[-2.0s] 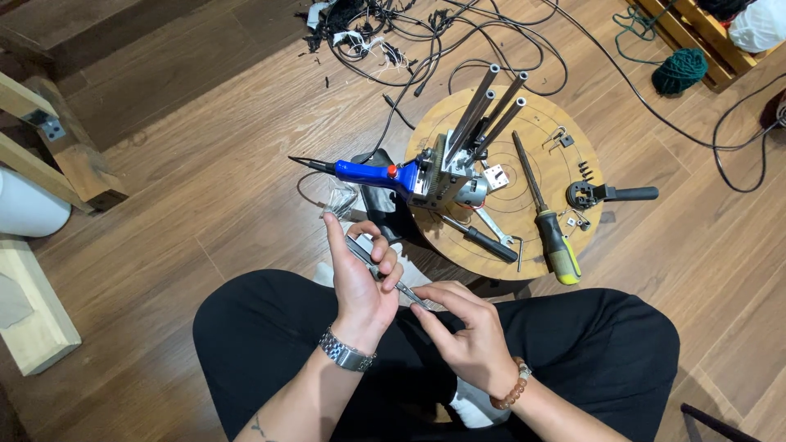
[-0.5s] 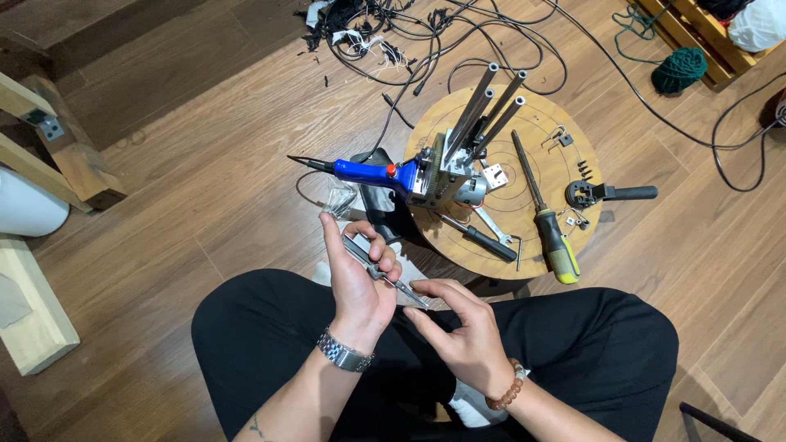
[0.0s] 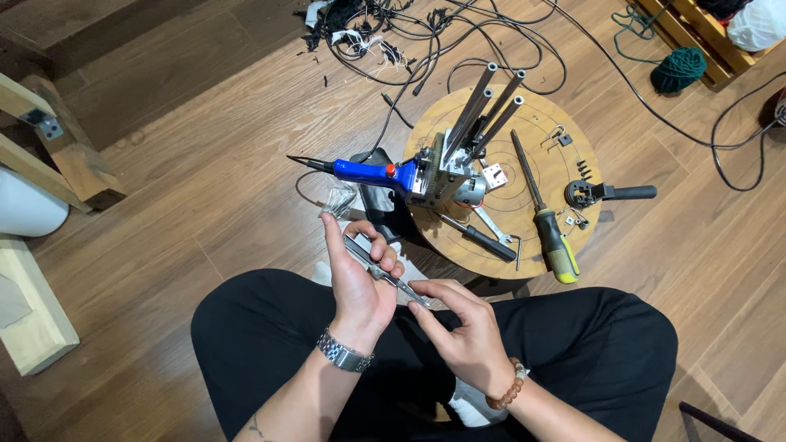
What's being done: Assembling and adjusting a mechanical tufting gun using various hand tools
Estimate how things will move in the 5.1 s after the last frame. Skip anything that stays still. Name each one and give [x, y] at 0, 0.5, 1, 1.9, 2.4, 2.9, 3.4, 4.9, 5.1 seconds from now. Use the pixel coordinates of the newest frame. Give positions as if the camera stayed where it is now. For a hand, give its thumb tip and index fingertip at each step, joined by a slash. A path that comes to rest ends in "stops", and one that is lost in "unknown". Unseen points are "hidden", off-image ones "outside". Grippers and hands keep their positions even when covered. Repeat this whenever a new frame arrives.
left hand: [322, 215]/[368, 235] [333, 222]/[373, 237] [332, 224]/[373, 239] [342, 220]/[379, 241] [346, 215]/[388, 235] [345, 214]/[383, 236] [333, 216]/[371, 233] stops
right hand: [413, 305]/[409, 290] [411, 306]/[403, 288] [415, 307]/[407, 288] [413, 312]/[401, 287] [404, 325]/[403, 283] [402, 331]/[406, 286] [420, 316]/[418, 305] stops

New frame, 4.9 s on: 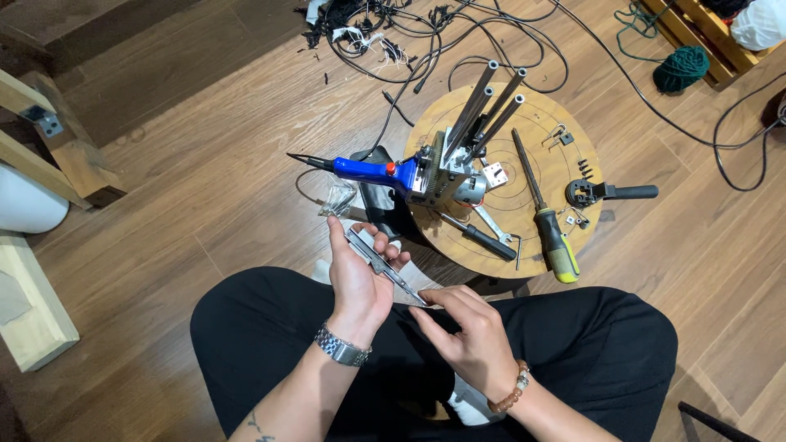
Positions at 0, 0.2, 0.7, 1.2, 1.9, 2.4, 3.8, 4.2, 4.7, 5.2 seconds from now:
left hand: [330, 216]/[367, 231] [331, 216]/[368, 234] [329, 216]/[367, 233] [333, 216]/[368, 233] [352, 218]/[387, 236] [355, 216]/[387, 239] [344, 207]/[378, 228] stops
right hand: [412, 314]/[421, 298] [414, 313]/[420, 299] [410, 314]/[419, 295] [413, 322]/[419, 300] [400, 293]/[401, 269] [393, 283]/[391, 263] [411, 318]/[419, 285] [413, 317]/[420, 288] [414, 318]/[421, 290] [411, 309]/[420, 291]

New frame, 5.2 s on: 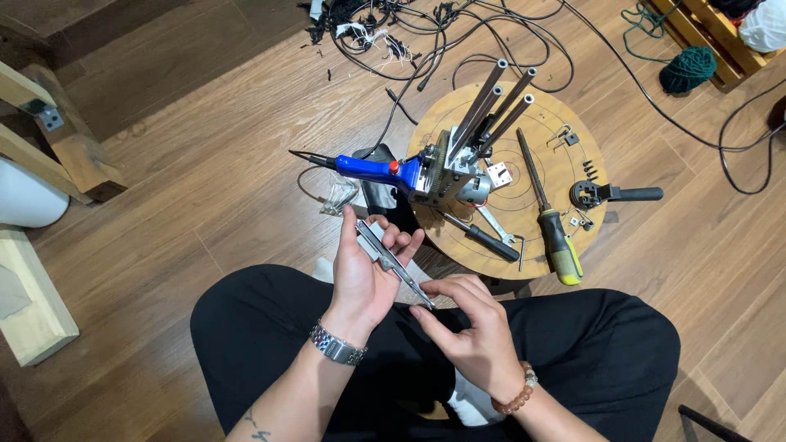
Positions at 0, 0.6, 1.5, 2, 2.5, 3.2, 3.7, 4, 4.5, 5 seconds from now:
silver metal scissor slider assembly: [391, 259] [387, 261] [386, 260] [389, 254] [387, 255] [390, 257] [392, 255] [392, 255] [390, 253] [411, 254]
black-handled metal driver tool: [485, 239] [485, 239] [471, 233] [447, 268] [423, 270] [419, 272] [436, 295] [435, 293] [422, 281] [434, 271]
left hand: [346, 205]/[378, 229] [343, 204]/[374, 229] [341, 208]/[383, 226] [375, 215]/[396, 233] [375, 222]/[401, 243] [380, 230]/[402, 252] [385, 243]/[403, 262] [383, 241]/[400, 262] [380, 237]/[399, 259] [403, 242]/[421, 257]
right hand: [413, 310]/[422, 292] [410, 301]/[411, 289] [466, 246]/[476, 228] [452, 293]/[463, 264] [430, 296]/[420, 256] [436, 300]/[423, 266] [442, 319]/[411, 273] [432, 323]/[407, 271] [423, 310]/[403, 267] [446, 310]/[435, 266]

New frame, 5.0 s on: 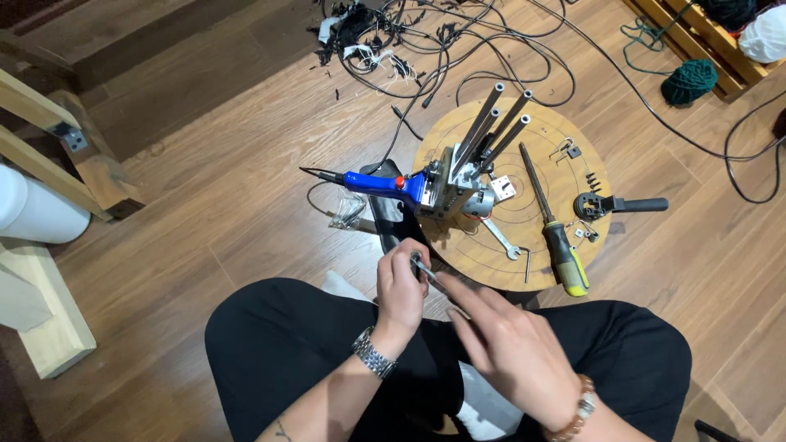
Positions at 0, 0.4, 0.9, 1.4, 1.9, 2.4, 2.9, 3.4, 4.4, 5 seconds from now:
silver metal scissor slider assembly: [416, 265] [421, 272] [419, 267] [425, 268] [483, 289] [516, 294] [495, 58] [545, 20] [552, 37] [548, 41]
black-handled metal driver tool: [438, 281] [542, 217] [521, 200] [526, 214] stops
left hand: [408, 253]/[426, 268] [375, 222]/[417, 245] [353, 219]/[420, 222] [326, 235]/[415, 214] [454, 262]/[485, 241] [493, 340]/[514, 295] [491, 136]/[503, 66] [523, 113]/[533, 29] [514, 125]/[526, 54] [501, 137]/[511, 56]
right hand: [450, 319]/[439, 277] [538, 230]/[544, 210] [517, 212]/[530, 198] [446, 310]/[454, 271] [520, 304]/[506, 280] [534, 304]/[529, 296] [588, 152]/[583, 83] [549, 117]/[541, 60] [528, 94]/[531, 27] [527, 88]/[526, 35]

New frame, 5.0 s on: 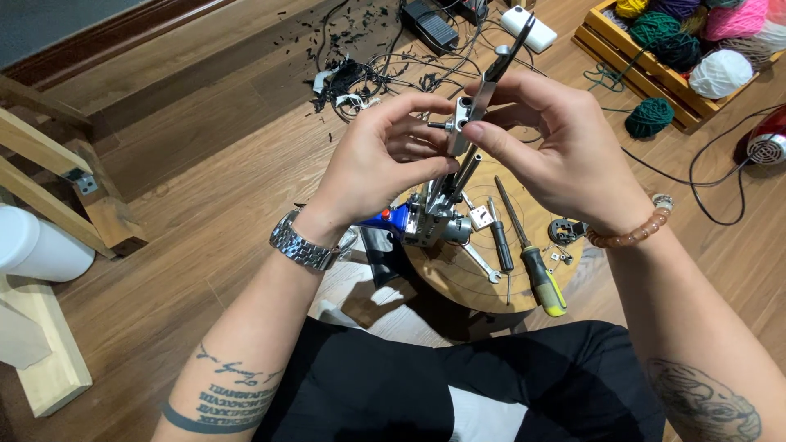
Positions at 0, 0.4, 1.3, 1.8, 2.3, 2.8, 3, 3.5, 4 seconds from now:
left hand: [456, 170]/[457, 109] [455, 169]/[455, 111] [451, 162]/[455, 110] [449, 169]/[458, 117] [444, 170]/[454, 123] [400, 224]/[419, 175] [392, 241]/[400, 192] [401, 250]/[396, 208] [445, 177]/[450, 140]
right hand: [467, 133]/[464, 94] [462, 130]/[462, 101] [466, 128]/[465, 103] [460, 138]/[457, 104] [465, 139]/[465, 102] [454, 148]/[462, 109] [452, 152]/[461, 110] [482, 156]/[459, 108] [473, 161]/[456, 110]

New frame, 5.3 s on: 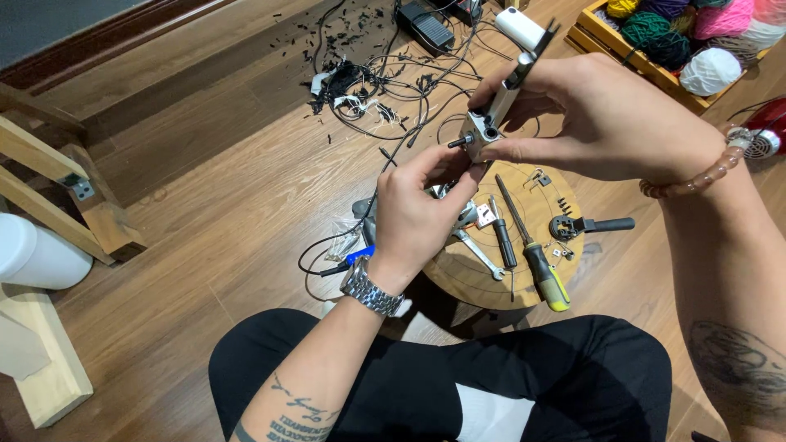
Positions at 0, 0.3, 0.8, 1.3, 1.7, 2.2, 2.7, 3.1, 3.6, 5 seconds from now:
silver metal scissor slider assembly: [502, 104] [495, 116] [492, 122] [487, 130] [485, 132] [484, 131] [485, 134] [484, 132] [482, 138] [474, 150]
left hand: [474, 171]/[474, 160] [480, 184]/[455, 157] [477, 173]/[466, 138] [473, 179]/[460, 144] [468, 184]/[459, 147] [393, 201]/[398, 198] [403, 195]/[403, 207] [419, 153]/[404, 127] [433, 184]/[435, 163] [435, 193]/[431, 170]
right hand: [490, 158]/[473, 107] [488, 166]/[471, 120] [487, 168]/[463, 123] [475, 172]/[459, 138] [475, 175]/[455, 142] [476, 177]/[458, 138] [478, 178]/[460, 140] [478, 174]/[460, 139] [476, 178]/[462, 137] [467, 189]/[454, 152]

